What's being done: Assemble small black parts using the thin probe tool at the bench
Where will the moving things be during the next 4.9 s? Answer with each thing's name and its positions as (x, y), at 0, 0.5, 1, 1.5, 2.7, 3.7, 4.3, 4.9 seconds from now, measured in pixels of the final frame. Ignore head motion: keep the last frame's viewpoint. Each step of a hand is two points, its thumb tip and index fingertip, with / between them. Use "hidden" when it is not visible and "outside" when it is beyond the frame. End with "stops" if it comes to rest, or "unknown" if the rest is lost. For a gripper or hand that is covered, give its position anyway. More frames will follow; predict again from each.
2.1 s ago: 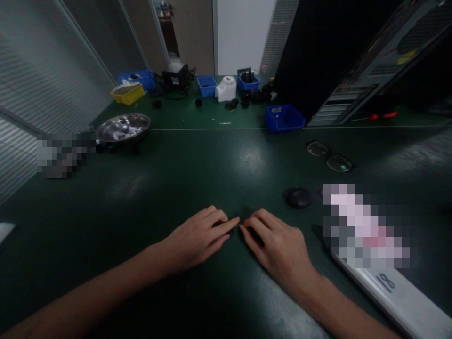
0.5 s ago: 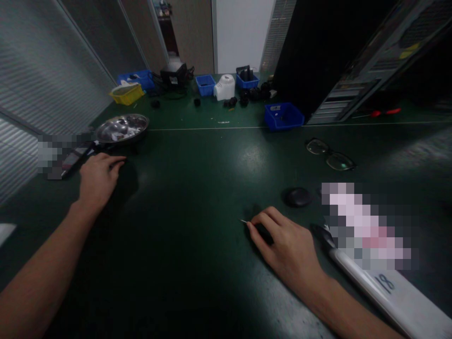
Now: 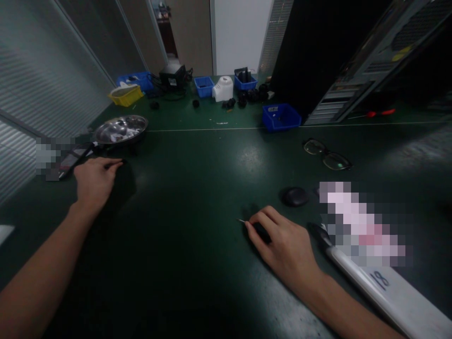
thin probe tool with black handle: (256, 228) (257, 229) (252, 230) (252, 238) (249, 239) (250, 239) (253, 231) (259, 227)
small black part with green tip: (117, 164) (117, 164) (186, 182) (225, 233) (226, 232) (228, 235) (230, 230) (138, 164)
left hand: (122, 164)/(121, 161) (124, 164)/(118, 162) (185, 190)/(185, 184) (224, 239)/(230, 234) (223, 239)/(233, 234) (223, 239)/(238, 232) (227, 242)/(238, 233) (142, 168)/(143, 160)
right hand: (251, 223)/(252, 227) (250, 224)/(251, 227) (244, 226)/(246, 229) (243, 231)/(244, 235) (240, 236)/(241, 239) (240, 235)/(240, 239) (246, 226)/(248, 230) (252, 222)/(254, 226)

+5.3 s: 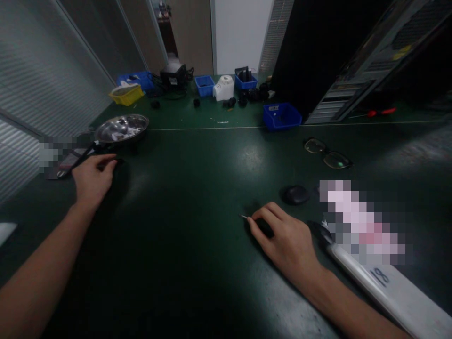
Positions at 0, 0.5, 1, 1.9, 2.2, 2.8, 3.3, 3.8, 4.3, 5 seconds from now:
thin probe tool with black handle: (259, 224) (260, 225) (260, 225) (254, 235) (252, 236) (252, 237) (253, 227) (260, 220) stops
small black part with green tip: (114, 162) (117, 162) (147, 181) (225, 229) (225, 229) (229, 232) (231, 226) (219, 215) (125, 162) (125, 162)
right hand: (253, 219)/(255, 223) (253, 219)/(255, 223) (253, 219)/(255, 223) (246, 230)/(248, 233) (243, 231)/(245, 235) (242, 230)/(242, 234) (248, 224)/(249, 227) (253, 215)/(256, 219) stops

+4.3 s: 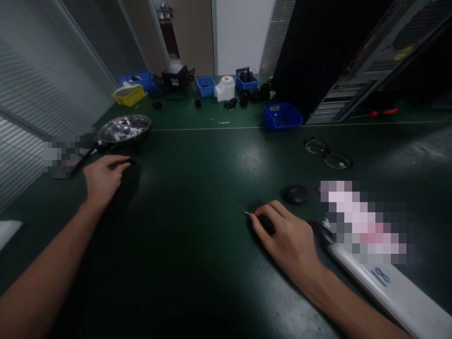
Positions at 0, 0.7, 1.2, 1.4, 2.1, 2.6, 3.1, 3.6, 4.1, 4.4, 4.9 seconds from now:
thin probe tool with black handle: (262, 220) (261, 221) (262, 221) (263, 222) (262, 222) (260, 222) (254, 234) (254, 234) (250, 237) (253, 230) (255, 230)
small black part with green tip: (127, 162) (127, 162) (128, 162) (129, 162) (127, 163) (144, 162) (226, 225) (228, 226) (229, 231) (231, 227) (231, 225)
left hand: (128, 163)/(129, 158) (129, 163)/(127, 158) (131, 165)/(130, 160) (132, 165)/(131, 159) (130, 165)/(127, 162) (148, 165)/(146, 162) (224, 231)/(228, 230) (224, 229)/(233, 222) (226, 235)/(238, 230) (225, 233)/(241, 220) (230, 231)/(240, 222)
right hand: (254, 216)/(257, 219) (254, 215)/(256, 219) (255, 216)/(257, 219) (255, 216)/(256, 218) (255, 216)/(256, 219) (252, 216)/(254, 219) (246, 228)/(247, 231) (245, 228)/(246, 232) (240, 232)/(241, 235) (244, 225)/(244, 227) (249, 224)/(251, 229)

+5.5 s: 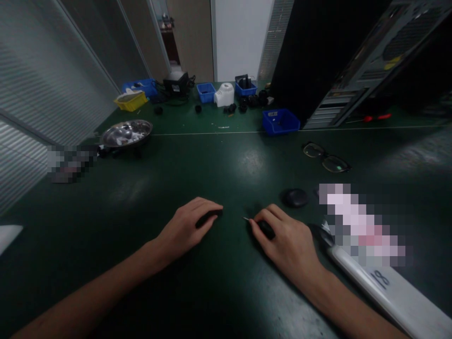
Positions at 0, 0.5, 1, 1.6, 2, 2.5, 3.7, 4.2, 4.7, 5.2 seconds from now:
thin probe tool with black handle: (262, 226) (262, 225) (262, 226) (262, 226) (262, 225) (261, 225) (261, 226) (260, 225) (253, 236) (252, 237)
small black part with green tip: (213, 213) (176, 178) (142, 168) (129, 167) (127, 166) (127, 164) (127, 166) (144, 168) (226, 225) (226, 230)
left hand: (214, 220)/(225, 210) (178, 183)/(180, 173) (144, 170)/(138, 168) (130, 170)/(130, 164) (129, 168)/(129, 162) (128, 168)/(129, 163) (130, 165)/(126, 163) (150, 168)/(148, 167) (224, 228)/(233, 223) (225, 235)/(234, 227)
right hand: (254, 220)/(257, 225) (255, 220)/(257, 224) (254, 220)/(256, 224) (254, 221)/(256, 225) (254, 220)/(256, 224) (254, 220)/(256, 224) (253, 220)/(255, 224) (252, 220)/(254, 223) (243, 231)/(244, 235) (243, 232)/(244, 235)

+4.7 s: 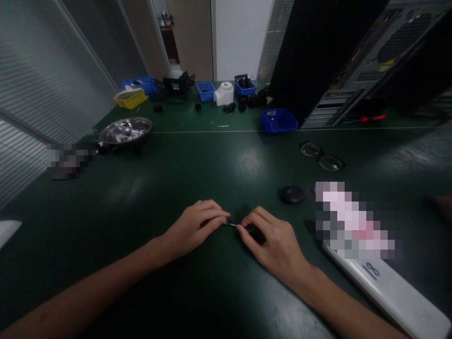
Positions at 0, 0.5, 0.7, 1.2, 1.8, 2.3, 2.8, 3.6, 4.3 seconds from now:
thin probe tool with black handle: (251, 231) (251, 232) (249, 233) (247, 235) (246, 236) (253, 228) (251, 227) (258, 224) (258, 223)
small black part with green tip: (225, 220) (225, 225) (228, 227) (229, 229) (229, 231) (229, 226) (231, 227) (166, 181) (126, 169)
left hand: (224, 223)/(232, 219) (224, 230)/(232, 223) (224, 233)/(234, 227) (224, 234)/(234, 229) (224, 236)/(234, 231) (221, 231)/(240, 218) (227, 241)/(236, 234) (171, 186)/(171, 176) (130, 170)/(129, 166)
right hand: (242, 226)/(243, 230) (242, 227)/(242, 231) (239, 229)/(239, 232) (239, 231)/(239, 234) (237, 232)/(237, 238) (245, 222)/(245, 227) (247, 223)/(249, 228) (253, 218)/(256, 224) (252, 219)/(255, 224)

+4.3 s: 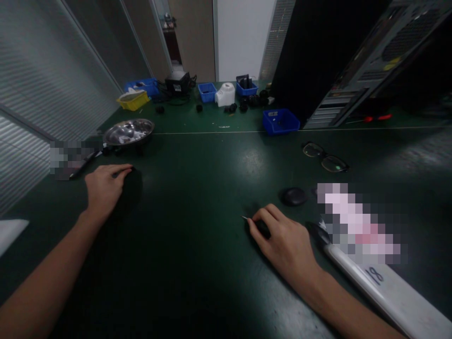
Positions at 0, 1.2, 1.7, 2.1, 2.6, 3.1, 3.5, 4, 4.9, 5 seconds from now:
thin probe tool with black handle: (258, 225) (256, 228) (243, 228) (243, 241) (241, 246) (237, 250) (240, 246) (245, 237) (247, 232) (247, 231)
small black part with green tip: (129, 169) (125, 172) (201, 210) (213, 235) (215, 245) (215, 249) (218, 247) (215, 239) (110, 174) (113, 172)
left hand: (132, 171)/(131, 166) (128, 173)/(128, 169) (200, 211)/(201, 208) (212, 240)/(214, 235) (212, 249)/(222, 240) (212, 253)/(224, 245) (214, 253)/(227, 241) (215, 249)/(226, 235) (120, 168)/(117, 167) (118, 168)/(115, 167)
right hand: (252, 221)/(255, 225) (249, 225)/(253, 228) (233, 226)/(236, 226) (233, 238)/(236, 240) (231, 245)/(234, 246) (227, 249)/(230, 246) (228, 245)/(231, 242) (237, 237)/(241, 237) (239, 231)/(244, 232) (239, 231)/(245, 231)

